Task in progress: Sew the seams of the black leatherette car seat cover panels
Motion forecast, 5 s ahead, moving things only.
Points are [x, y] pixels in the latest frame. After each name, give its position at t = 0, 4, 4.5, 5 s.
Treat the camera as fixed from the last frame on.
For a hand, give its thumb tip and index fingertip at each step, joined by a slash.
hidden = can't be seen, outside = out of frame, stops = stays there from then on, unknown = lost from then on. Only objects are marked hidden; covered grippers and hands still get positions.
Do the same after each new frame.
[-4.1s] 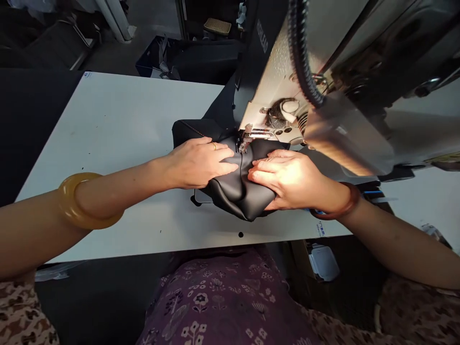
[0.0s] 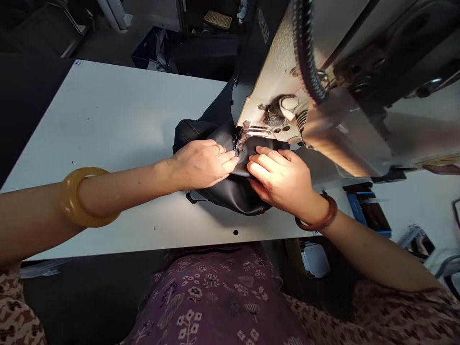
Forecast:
black leatherette seat cover: [231, 177] [239, 173] [242, 181] [231, 146]
left hand: [232, 168]/[236, 164] [236, 141]/[231, 148] [249, 158]/[223, 160] [233, 171]/[231, 163]

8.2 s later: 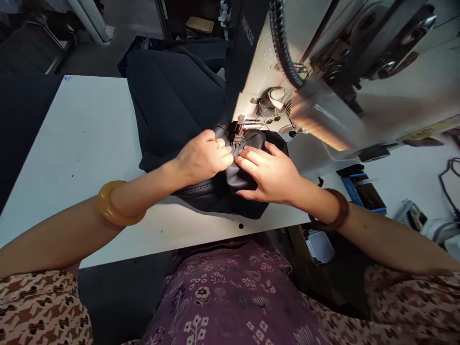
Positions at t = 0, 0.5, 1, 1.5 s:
right hand: [241, 186]/[237, 160] [242, 181]/[238, 161] [245, 175]/[241, 155] [245, 172]/[241, 150]

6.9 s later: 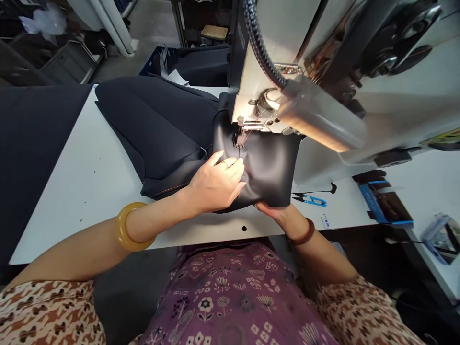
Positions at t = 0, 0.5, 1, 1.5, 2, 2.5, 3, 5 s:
black leatherette seat cover: [205, 142] [201, 136] [202, 139] [200, 136] [199, 134] [199, 131] [200, 131] [201, 138]
left hand: [244, 182]/[244, 167] [244, 170]/[246, 153] [225, 204]/[241, 168] [226, 174]/[241, 161] [221, 168]/[240, 159] [219, 162]/[242, 155] [191, 170]/[219, 169] [186, 170]/[181, 152]

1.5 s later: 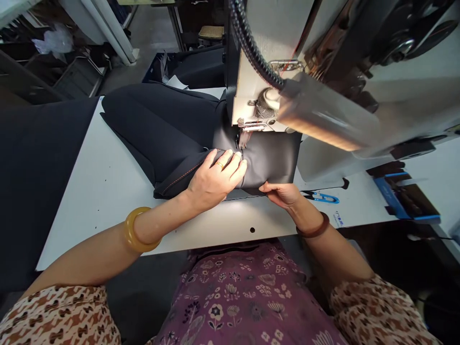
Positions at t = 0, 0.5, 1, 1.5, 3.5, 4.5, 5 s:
left hand: [230, 177]/[245, 163] [225, 171]/[244, 160] [223, 164]/[245, 156] [195, 174]/[222, 171] [190, 174]/[185, 156] [146, 286]/[151, 290] unknown
right hand: [258, 187]/[264, 180] [264, 158]/[268, 159] [262, 150]/[263, 153] [242, 184]/[244, 180] [277, 150]/[276, 153] [300, 256]/[302, 260] [394, 301]/[402, 310]

